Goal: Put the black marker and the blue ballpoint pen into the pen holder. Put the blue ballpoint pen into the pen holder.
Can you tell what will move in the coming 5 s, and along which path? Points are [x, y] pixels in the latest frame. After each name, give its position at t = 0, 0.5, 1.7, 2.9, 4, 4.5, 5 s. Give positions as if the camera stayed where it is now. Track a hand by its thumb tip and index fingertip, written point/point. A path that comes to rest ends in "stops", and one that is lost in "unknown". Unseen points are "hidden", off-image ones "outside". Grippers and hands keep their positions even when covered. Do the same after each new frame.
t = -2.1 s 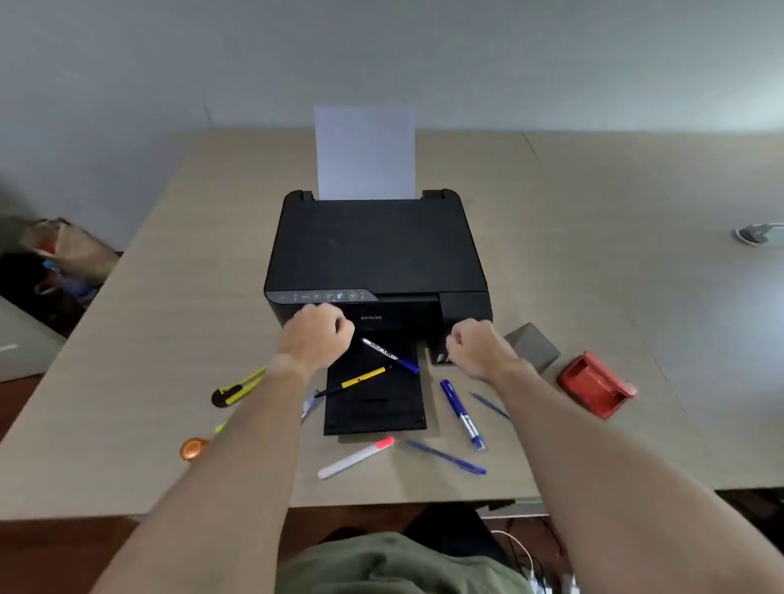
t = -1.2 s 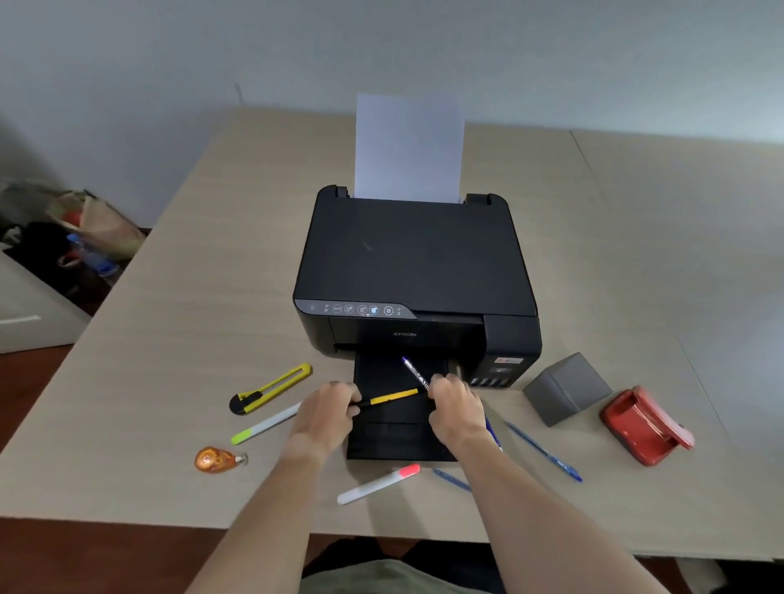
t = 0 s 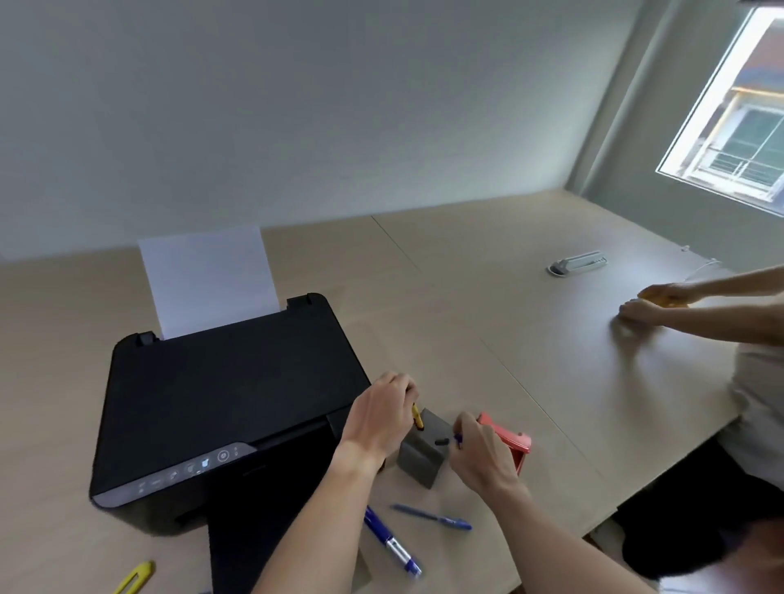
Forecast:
yellow and black marker: [418, 418] hidden [439, 459] [439, 459] hidden hidden hidden
thick blue and silver marker: [392, 540] [392, 540] [406, 565] [416, 405] [414, 439] stops
blue ballpoint pen: outside outside outside hidden outside outside [388, 564]
white highlighter with pink cap: outside outside outside outside outside outside [343, 585]
left hand: [414, 383]/[412, 391] [417, 410]/[414, 410] [385, 554]/[399, 541] [422, 416]/[420, 387] outside outside outside
right hand: [454, 437]/[457, 438] [462, 447]/[458, 438] [480, 558]/[462, 541] [465, 444]/[463, 432] outside outside [415, 579]/[407, 593]

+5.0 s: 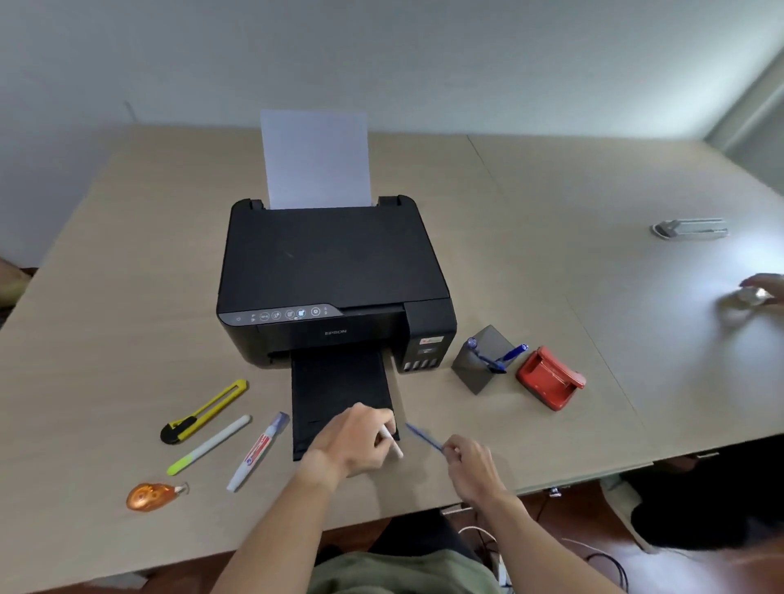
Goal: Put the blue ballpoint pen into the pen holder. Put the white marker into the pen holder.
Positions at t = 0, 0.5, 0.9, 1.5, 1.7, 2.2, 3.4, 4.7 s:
blue ballpoint pen: [428, 438] [500, 342] [499, 346] stops
white highlighter with pink cap: [390, 440] [449, 328] [462, 342] [479, 361] [479, 361] [479, 361] [479, 361] hidden
white highlighter with green cap: [209, 445] [209, 445] [209, 445] [209, 445] [209, 445] [209, 445] [236, 424] [482, 320]
white marker with blue cap and red label: [258, 452] [258, 452] [258, 452] [258, 452] [258, 452] [258, 452] [241, 404] [515, 332]
left hand: [381, 438]/[386, 442] [453, 330]/[451, 330] [502, 309]/[497, 313] [454, 323]/[457, 329] [405, 347]/[404, 360] [254, 417]/[250, 429] [190, 436]/[197, 435] [496, 305]/[485, 314]
right hand: [451, 453]/[443, 459] [526, 337]/[522, 338] [535, 348]/[536, 322] [499, 380]/[494, 383] [476, 385]/[476, 389] [359, 390]/[361, 400] [232, 413]/[231, 406] [510, 330]/[509, 328]

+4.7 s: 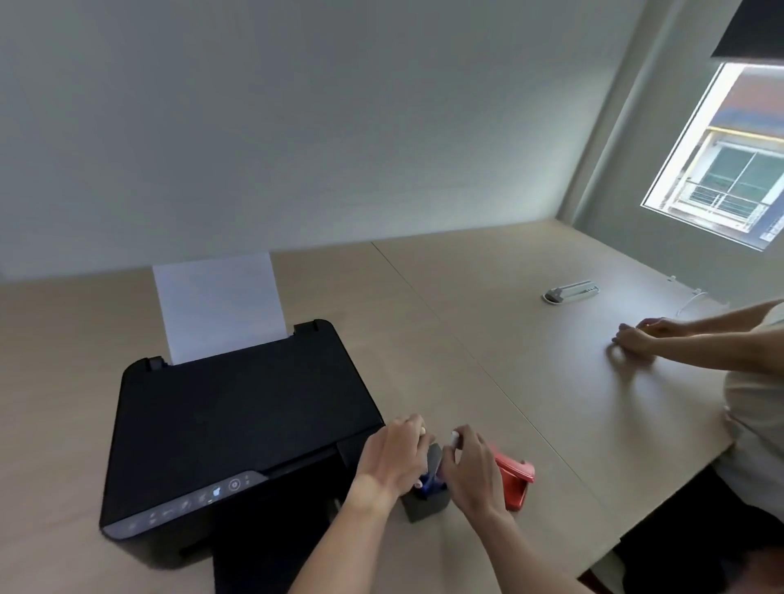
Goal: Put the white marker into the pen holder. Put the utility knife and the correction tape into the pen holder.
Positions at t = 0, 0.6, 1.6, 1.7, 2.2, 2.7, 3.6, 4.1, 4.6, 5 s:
white highlighter with green cap: [421, 431] [422, 465] stops
white marker with blue cap and red label: [456, 440] [435, 479] [435, 479] [435, 479] [435, 479] [435, 479] hidden hidden hidden hidden
yellow utility knife: outside outside outside outside outside [219, 574] [448, 462] [435, 470] [435, 480] [435, 480]
orange correction tape: outside outside outside outside outside outside [332, 523] [417, 467] [417, 483] [416, 495]
left hand: [429, 427]/[421, 436] [361, 472]/[363, 478] outside outside outside outside [404, 498]/[393, 499] [421, 460]/[416, 462] [416, 469]/[412, 468] [416, 500]/[422, 485]
right hand: [449, 445]/[448, 444] [435, 502]/[435, 519] outside outside outside [223, 564]/[216, 560] [472, 434]/[466, 420] [438, 453]/[434, 434] [457, 449]/[449, 445] [466, 497]/[458, 491]

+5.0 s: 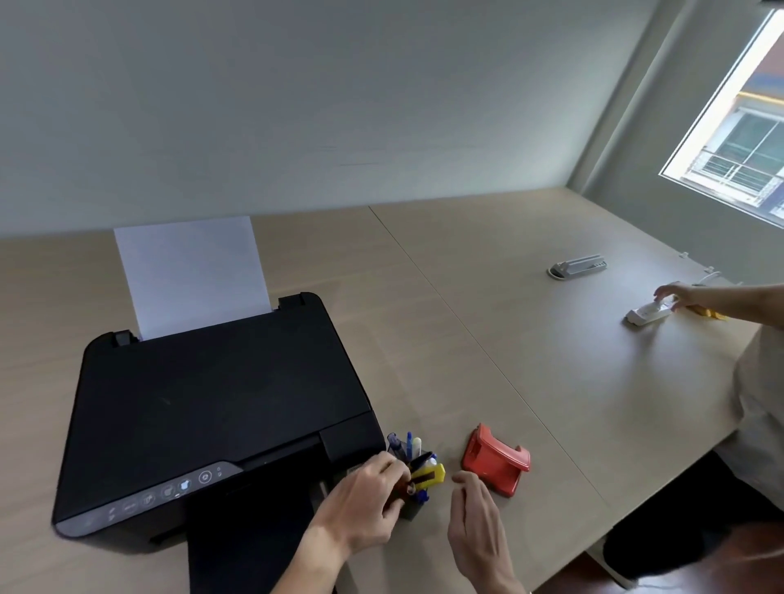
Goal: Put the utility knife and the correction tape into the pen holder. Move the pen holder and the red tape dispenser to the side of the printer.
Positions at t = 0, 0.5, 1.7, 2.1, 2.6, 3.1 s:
gray square pen holder: [410, 490] [392, 449] [363, 377] [353, 362] [347, 353] [342, 341]
red tape dispenser: [495, 461] [495, 455] [433, 386] [413, 369] [406, 354] [402, 351]
left hand: [404, 496]/[411, 479] [414, 487]/[436, 443] [383, 372]/[383, 341] [374, 359]/[372, 332] [369, 350]/[361, 327] [365, 345]/[359, 310]
right hand: [457, 491]/[449, 484] [493, 501]/[504, 464] [446, 424]/[444, 372] [425, 403]/[420, 355] [412, 389]/[405, 341] [404, 380]/[402, 335]

